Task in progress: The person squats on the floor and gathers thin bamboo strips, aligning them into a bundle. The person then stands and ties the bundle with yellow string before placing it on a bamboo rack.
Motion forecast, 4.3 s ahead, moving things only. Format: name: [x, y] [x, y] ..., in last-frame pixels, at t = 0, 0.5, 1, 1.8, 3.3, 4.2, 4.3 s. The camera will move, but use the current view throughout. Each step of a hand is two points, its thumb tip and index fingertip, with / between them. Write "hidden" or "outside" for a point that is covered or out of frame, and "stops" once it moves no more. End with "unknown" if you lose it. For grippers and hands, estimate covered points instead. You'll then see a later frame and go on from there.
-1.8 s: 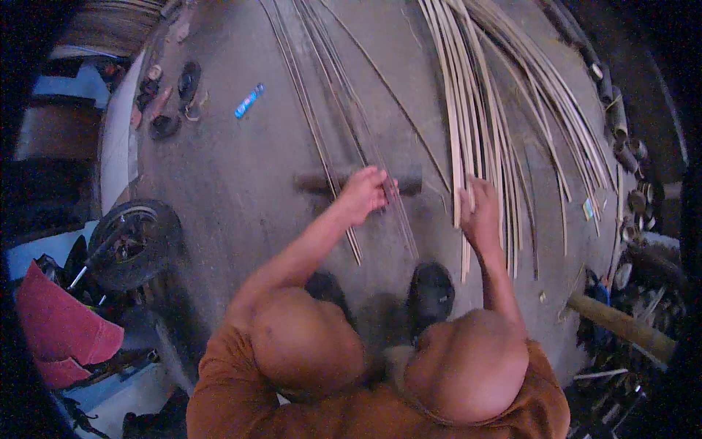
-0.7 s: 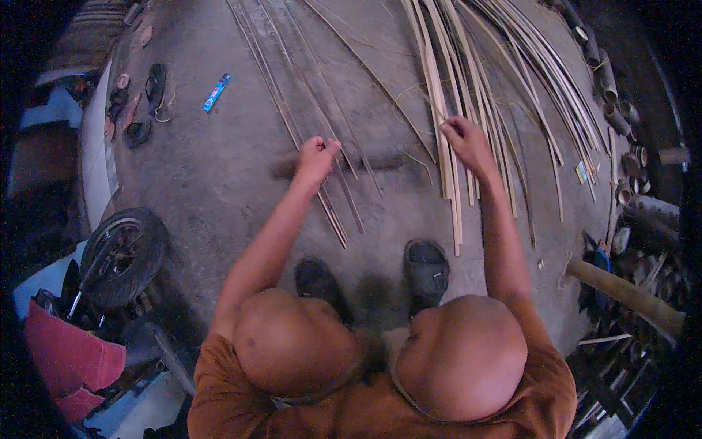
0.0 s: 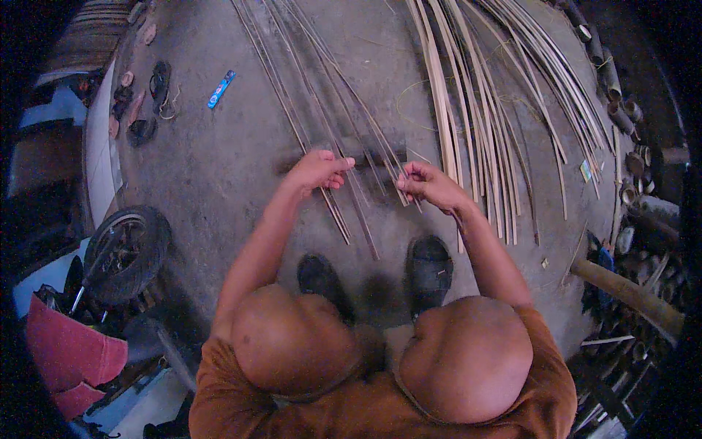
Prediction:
bunch of thin dark bamboo strips: [302, 77] [303, 77] [310, 86] [309, 96] [312, 67] [307, 70] [302, 69]
left hand: [353, 162]/[344, 169] [339, 152]/[338, 160] [327, 177]/[326, 184] [324, 164]/[322, 168] [365, 151]/[367, 146] [371, 158]/[370, 154] [372, 157]/[370, 153]
right hand: [398, 184]/[403, 185] [407, 164]/[411, 167] [378, 193]/[376, 196] [367, 185]/[365, 190] [462, 136]/[462, 134] [457, 141]/[466, 136] [453, 149]/[464, 143]

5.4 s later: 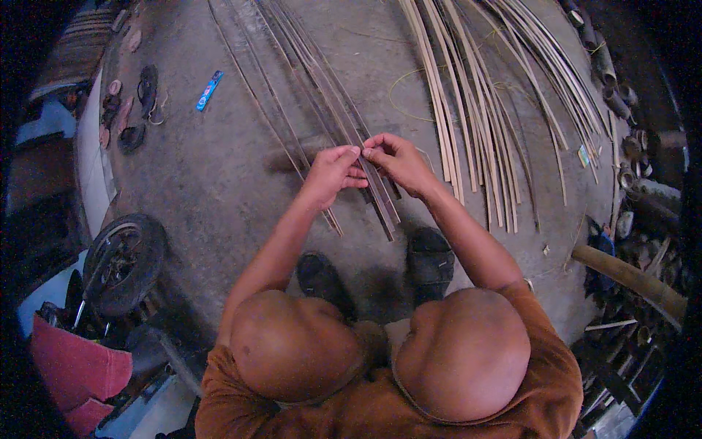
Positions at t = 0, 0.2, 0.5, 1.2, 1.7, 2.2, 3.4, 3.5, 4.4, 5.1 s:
bunch of thin dark bamboo strips: [313, 77] [313, 79] [313, 77] [293, 58] [292, 58] [309, 76] [322, 83] [322, 82] [294, 89] [282, 98]
left hand: [356, 148]/[366, 152] [355, 147]/[368, 151] [352, 144]/[363, 152] [345, 145]/[352, 152] [347, 147]/[356, 149] [363, 153]/[367, 155] [360, 168]/[360, 168] [358, 165]/[359, 165] [302, 171]/[301, 177] [321, 184]/[328, 184]
right hand: [368, 151]/[367, 149] [369, 153]/[366, 150] [370, 168]/[365, 155] [454, 118]/[458, 99] [466, 139]/[464, 131] [396, 199]/[387, 195] [388, 207]/[387, 202] [390, 206]/[390, 202] [367, 199]/[368, 203] [338, 207]/[338, 202]

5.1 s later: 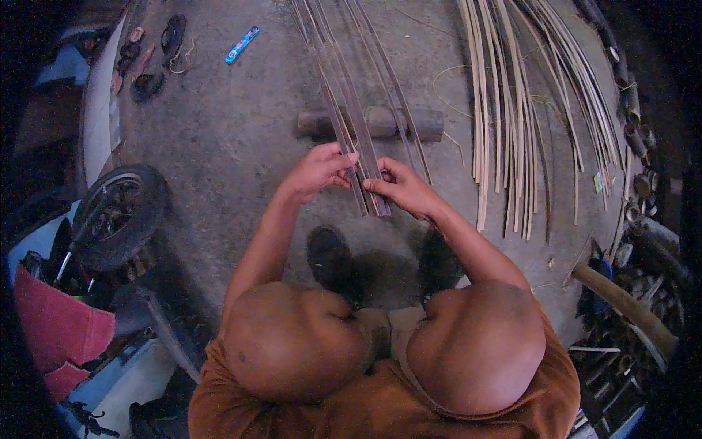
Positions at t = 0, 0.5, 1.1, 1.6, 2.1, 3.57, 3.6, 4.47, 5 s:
bunch of thin dark bamboo strips: [331, 60] [354, 59] [371, 57] [374, 54] [371, 50] [341, 66] [342, 66] [348, 26] [350, 20]
left hand: [356, 155]/[361, 157] [355, 160]/[357, 163] [381, 132]/[383, 134] [384, 125]/[386, 126] [388, 126]/[390, 126] [369, 172]/[372, 174] [367, 172]/[370, 174] [403, 156]/[407, 161] [413, 163]/[415, 167]
right hand: [369, 182]/[369, 178] [426, 160]/[426, 157] [428, 151]/[427, 153] [411, 154]/[411, 153] [406, 159]/[408, 155] [376, 204]/[383, 213] [376, 203]/[382, 214] [502, 152]/[504, 140] [597, 147]/[599, 143]

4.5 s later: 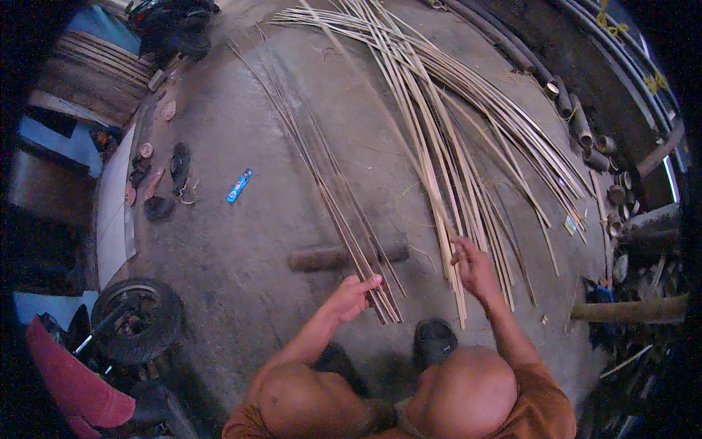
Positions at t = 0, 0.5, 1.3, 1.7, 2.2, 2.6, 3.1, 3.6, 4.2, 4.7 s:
left hand: [378, 277]/[383, 280] [388, 281]/[391, 283] [393, 290]/[399, 292] [394, 290]/[401, 291] [393, 290]/[401, 292] [394, 289]/[401, 292] [393, 288]/[402, 292] [392, 289]/[400, 292] [392, 284]/[401, 286] [386, 284]/[393, 287]
right hand: [460, 249]/[460, 238] [555, 195]/[556, 191] [412, 243]/[413, 239] [458, 229]/[458, 219] [434, 245]/[438, 234] [439, 234]/[440, 222] [516, 175]/[513, 168] [558, 170]/[560, 165] [395, 261]/[401, 263] [419, 251]/[422, 247]

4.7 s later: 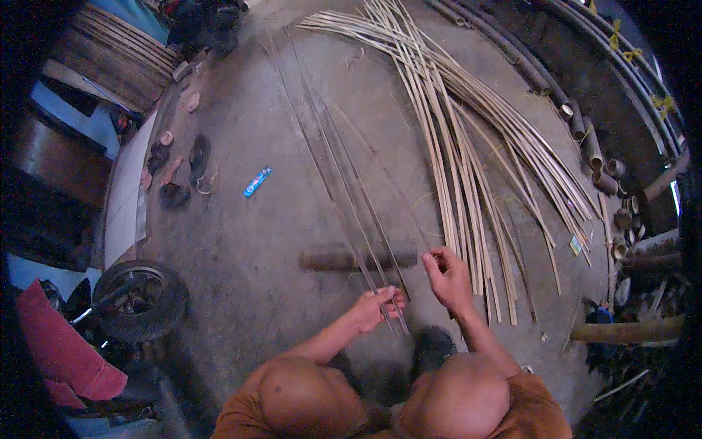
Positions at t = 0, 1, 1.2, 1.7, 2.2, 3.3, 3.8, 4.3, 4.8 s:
bunch of thin dark bamboo strips: [340, 187] [332, 198] [333, 192] [324, 187] [325, 173] hidden hidden hidden hidden
thin dark bamboo strip: [365, 198] [365, 198] [365, 198] [365, 198] [365, 198] [356, 175] [366, 141] [562, 74] [527, 82]
long pale bamboo strip: hidden hidden [508, 148] [508, 148] [508, 148] [508, 148] [508, 148] [508, 148] [476, 130]
left hand: [392, 289]/[399, 292] [387, 295]/[393, 302] [389, 294]/[395, 300] [383, 281]/[392, 284] [366, 266]/[368, 269] [383, 231]/[376, 225] [410, 245]/[411, 246] [349, 213]/[352, 211] [406, 213]/[385, 185]
right hand: [428, 258]/[431, 254] [454, 237]/[452, 240] [459, 234]/[461, 230] [442, 233]/[445, 220] [555, 192]/[554, 192] [470, 259]/[469, 249] [429, 266]/[431, 255] [621, 191]/[622, 171] [479, 157]/[485, 155]

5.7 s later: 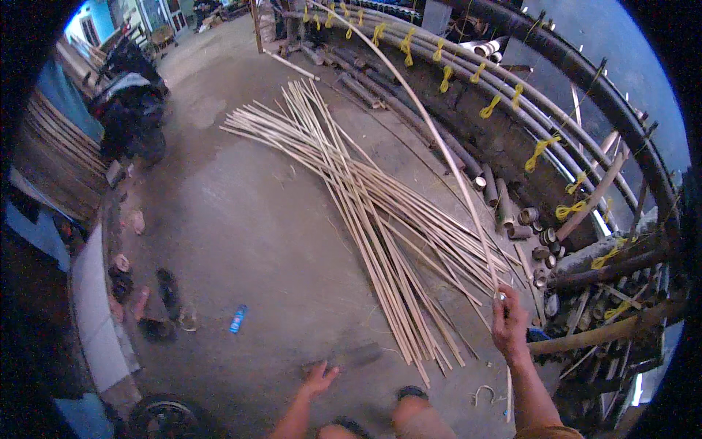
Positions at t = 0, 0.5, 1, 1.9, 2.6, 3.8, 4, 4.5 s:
pile of pale bamboo strips: [356, 192] [356, 192] [356, 192] [356, 192] [356, 192] [361, 208] stops
long pale bamboo strip: [444, 148] outside outside hidden hidden hidden hidden hidden
left hand: [336, 371]/[322, 362] [320, 434]/[319, 428] outside [246, 118]/[236, 145] [320, 171]/[321, 184] [316, 188]/[333, 197] [317, 182]/[334, 193] [337, 181]/[334, 194]
right hand: [499, 303]/[501, 289] [623, 82]/[614, 77] [619, 71]/[613, 71] [396, 72]/[405, 80] [364, 157]/[374, 162] [364, 165]/[370, 169] [363, 161]/[368, 167] [356, 165]/[357, 176]

